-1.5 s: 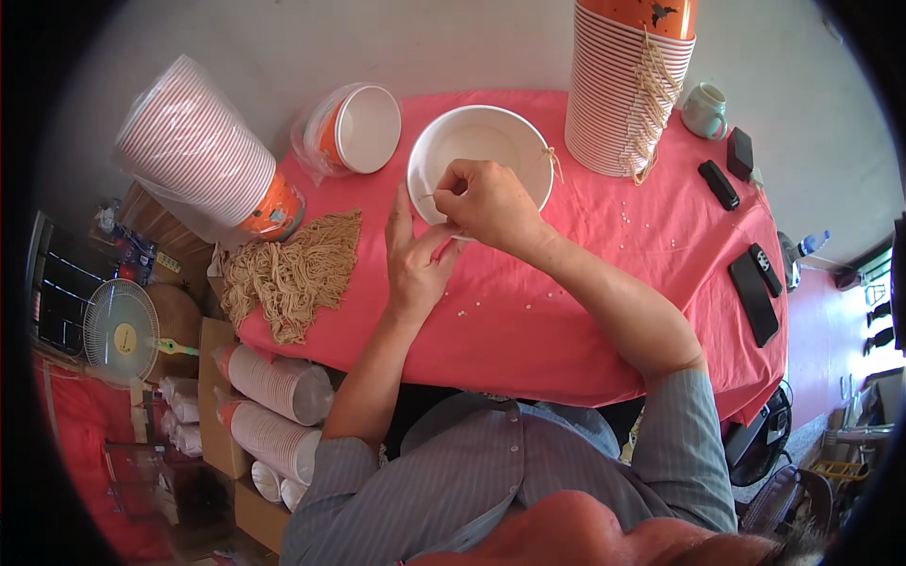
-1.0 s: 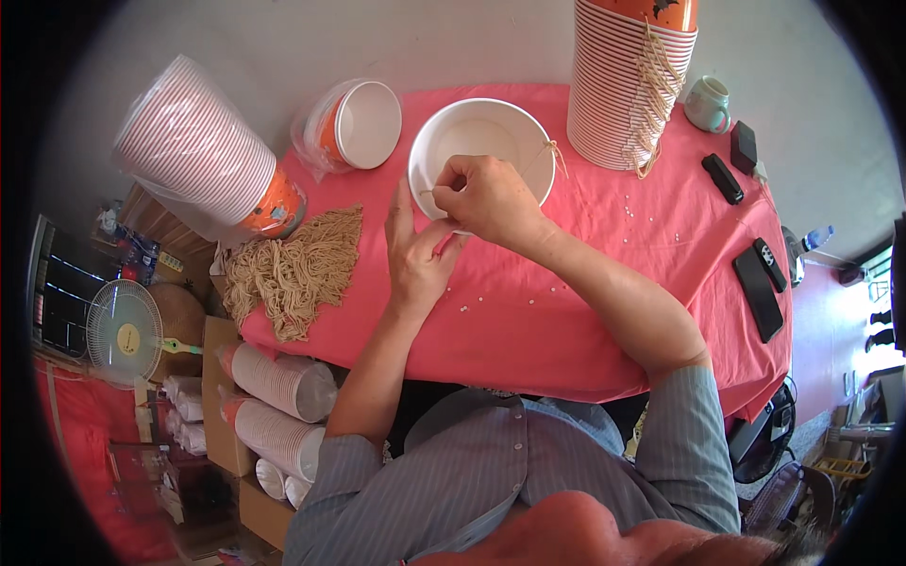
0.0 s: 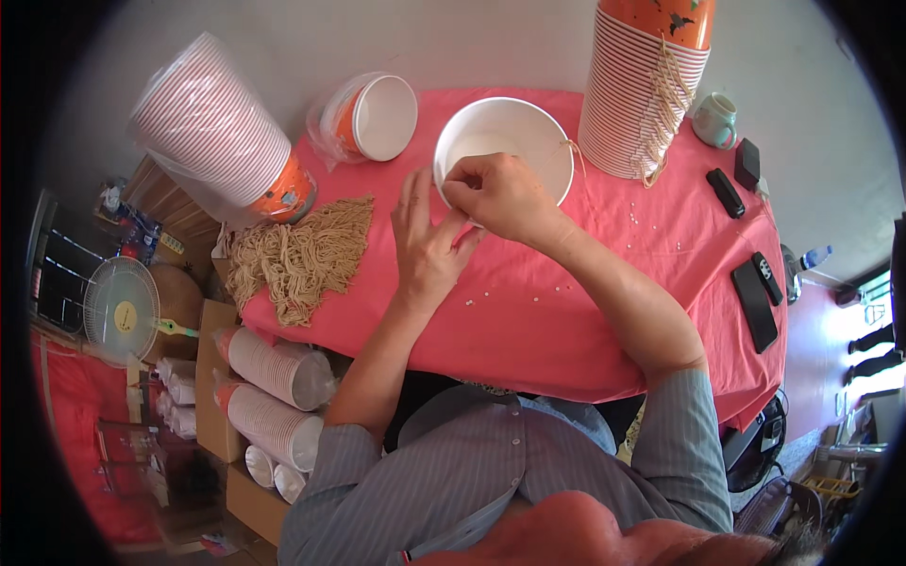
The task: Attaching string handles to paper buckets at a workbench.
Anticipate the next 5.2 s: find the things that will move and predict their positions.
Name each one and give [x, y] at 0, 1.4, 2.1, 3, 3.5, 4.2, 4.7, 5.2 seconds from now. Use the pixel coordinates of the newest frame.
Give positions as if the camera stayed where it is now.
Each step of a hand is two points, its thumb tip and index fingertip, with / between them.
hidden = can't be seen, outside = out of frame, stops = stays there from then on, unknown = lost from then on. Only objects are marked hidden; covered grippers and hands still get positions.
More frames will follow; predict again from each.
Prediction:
orange paper bucket: [504, 147] [535, 176] [511, 218] [519, 215] [517, 206] [514, 204] [508, 210] [515, 196]
tan string handle: [453, 184] [451, 197] [467, 160] [503, 151] [494, 153] [487, 153] [471, 161] [491, 142]
left hand: [476, 230]/[469, 204] [442, 198]/[446, 195] [463, 125]/[462, 131] [486, 165]/[483, 172] [470, 151]/[477, 169] [466, 152]/[468, 169] stops
right hand: [453, 191]/[459, 194] [470, 194]/[484, 189] [463, 148]/[460, 148] [512, 161]/[483, 139] [519, 142]/[521, 135] [526, 135]/[520, 134] [484, 175]/[493, 168] [525, 132]/[527, 132]

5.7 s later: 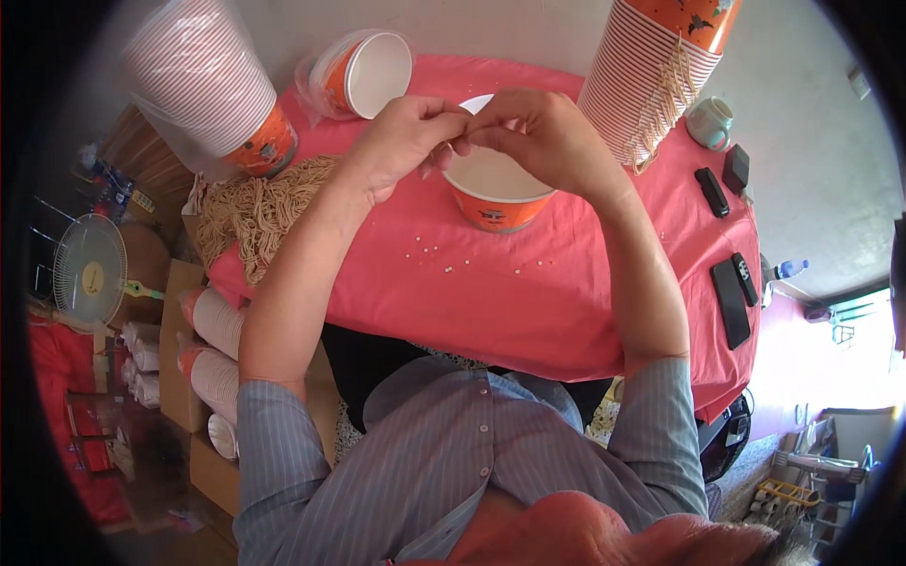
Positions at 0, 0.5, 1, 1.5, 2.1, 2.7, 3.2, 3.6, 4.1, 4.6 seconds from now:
tan string handle: [464, 137] [479, 133] [478, 126] [474, 117] [485, 130] [485, 128] [484, 125] [470, 131] [466, 141] [473, 133]
left hand: [468, 116]/[469, 134] [466, 120]/[478, 133] [462, 115]/[471, 130] [459, 115]/[467, 134] [477, 130]/[468, 145] [475, 132]/[469, 144] [477, 124]/[478, 127] [463, 118]/[455, 126] [469, 121]/[470, 123] [489, 106]/[498, 104]
right hand: [486, 140]/[478, 138] [478, 113]/[472, 110] [494, 114]/[486, 107] [497, 112]/[490, 108] [492, 113]/[484, 114] [494, 130]/[487, 123] [497, 127]/[490, 111] [494, 126]/[488, 111] [491, 130]/[480, 113] [487, 128]/[476, 112]

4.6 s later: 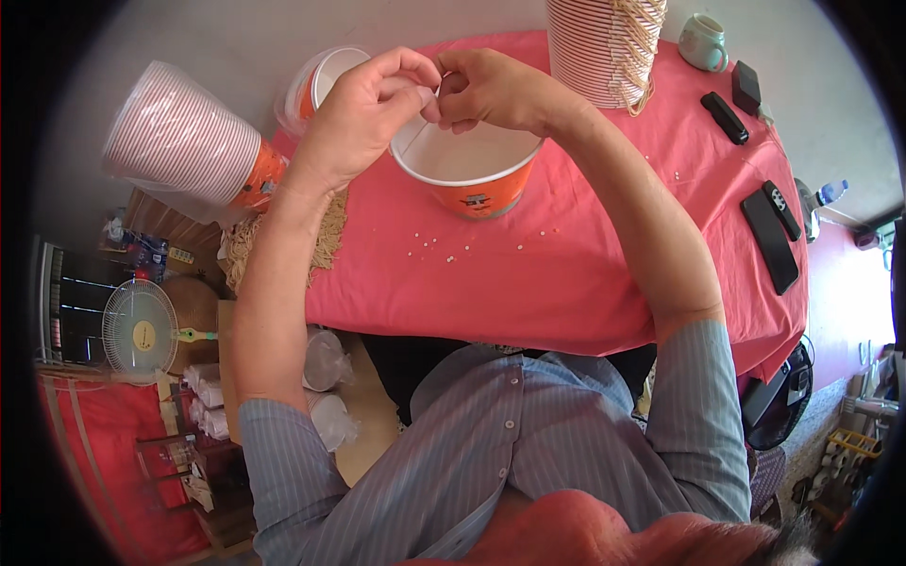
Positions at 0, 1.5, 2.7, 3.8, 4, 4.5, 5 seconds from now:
orange paper bucket: [470, 156] [475, 149] [480, 171] [435, 119] [427, 124] [428, 140] [484, 17]
tan string handle: [425, 122] [443, 106] [429, 153] [451, 163] [453, 169] [433, 115] hidden
left hand: [427, 91]/[437, 86] [393, 159]/[397, 153] [406, 166]/[415, 156] [420, 154]/[424, 136] [428, 153]/[440, 137] [376, 106]/[383, 101] [372, 122]/[381, 113]
right hand: [438, 113]/[429, 100] [516, 48]/[504, 33] [395, 132]/[398, 149] [504, 193]/[484, 177] [488, 204]/[470, 181] [522, 174]/[489, 129] outside

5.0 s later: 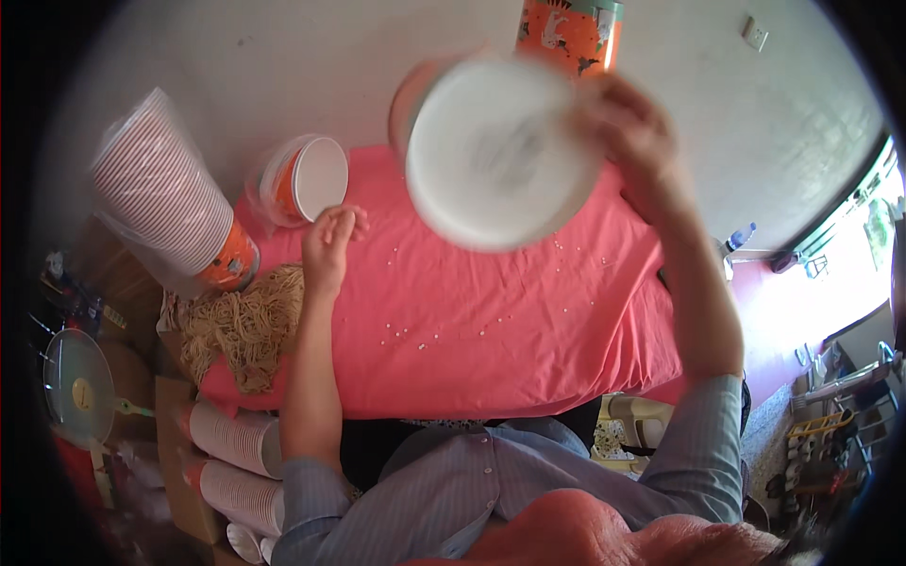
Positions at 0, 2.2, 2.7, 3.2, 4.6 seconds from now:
orange paper bucket: [495, 149] [565, 37] stops
orange paper bucket: [319, 177] [319, 177] [319, 177] [316, 166] [364, 168]
short bucket stack in plastic sleeve: [282, 185] [278, 196] [282, 183] [285, 180] [325, 185]
left hand: [357, 214]/[363, 206] [292, 223]/[288, 217] [299, 213]/[296, 203] [305, 210]/[302, 200] [358, 211]/[348, 214]
right hand: [587, 114]/[576, 99] [420, 199]/[381, 182] [296, 275]/[294, 263] [308, 195]/[314, 197] [359, 195]/[372, 195]

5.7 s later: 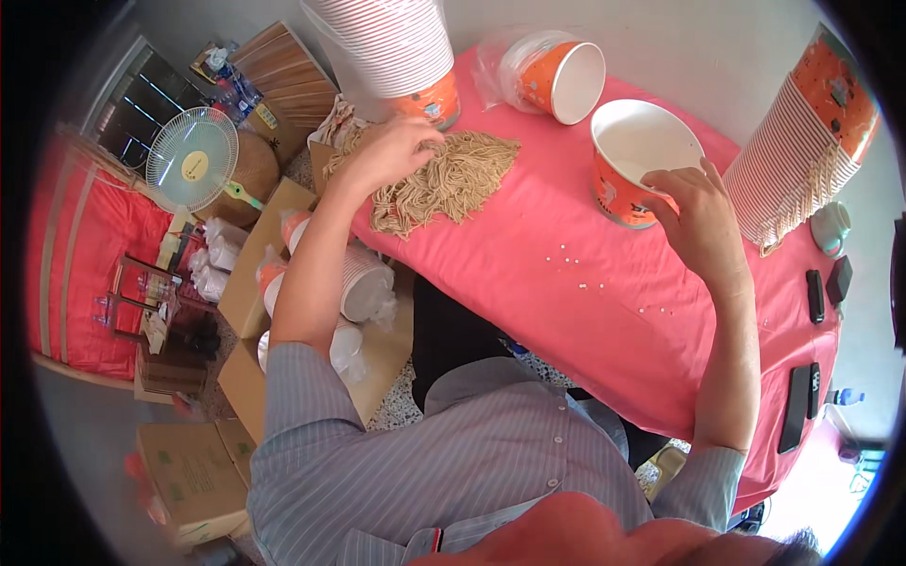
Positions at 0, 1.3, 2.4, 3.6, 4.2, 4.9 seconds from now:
orange paper bucket: [644, 158] [655, 155] [655, 155] [632, 140] [628, 143] [619, 141]
tan string handle: [432, 146] [575, 232] [613, 182] [610, 269] stops
left hand: [434, 150]/[436, 142] [573, 244]/[576, 240] [600, 285]/[616, 264] [600, 160]/[589, 155] [628, 173]/[619, 165] [642, 177]/[629, 164]
right hand: [655, 197]/[651, 180] [580, 213]/[568, 220] [639, 182]/[633, 178] [640, 172]/[638, 166] [650, 169]/[652, 162] [653, 168]/[651, 163]

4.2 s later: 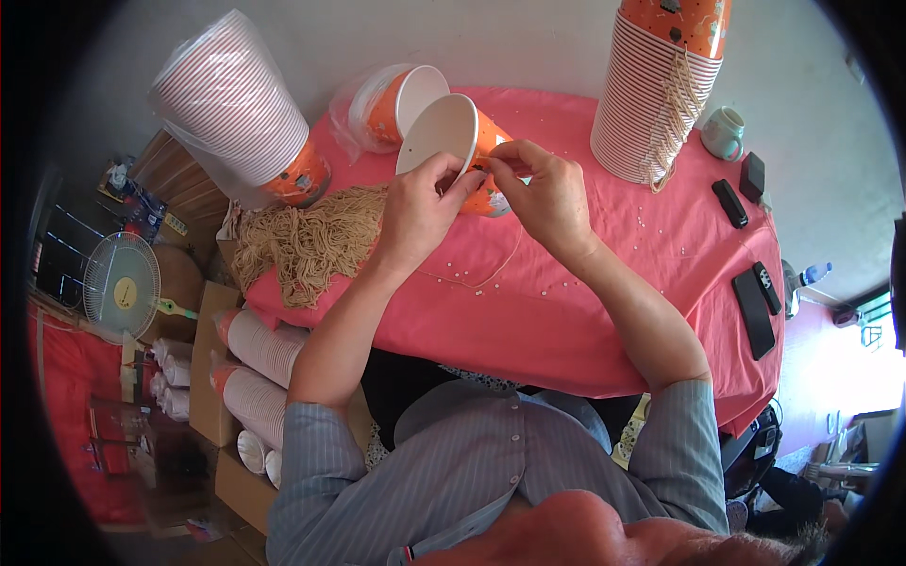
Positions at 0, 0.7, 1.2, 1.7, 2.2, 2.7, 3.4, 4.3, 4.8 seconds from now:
orange paper bucket: [453, 153] [447, 155] [445, 154] [459, 171] [452, 196] [452, 176] [418, 153] [455, 153] [452, 159]
tan string handle: [498, 269] [500, 265] [501, 265] [485, 214] [495, 176] [495, 176] [486, 118] [519, 136] [508, 138]
left hand: [477, 177]/[467, 172] [492, 174]/[479, 167] [484, 157]/[489, 150] [456, 127]/[455, 130] [501, 137]/[506, 128] [505, 155]/[512, 149] [478, 120]/[471, 118] [509, 150]/[502, 155] [502, 131]/[492, 151]
right hand: [496, 164]/[497, 157] [502, 161]/[501, 157] [505, 161]/[504, 155] [513, 158]/[510, 149] [504, 152]/[494, 148] [515, 140]/[502, 145] [532, 155]/[522, 147] [543, 127]/[536, 124] [519, 144]/[520, 140]

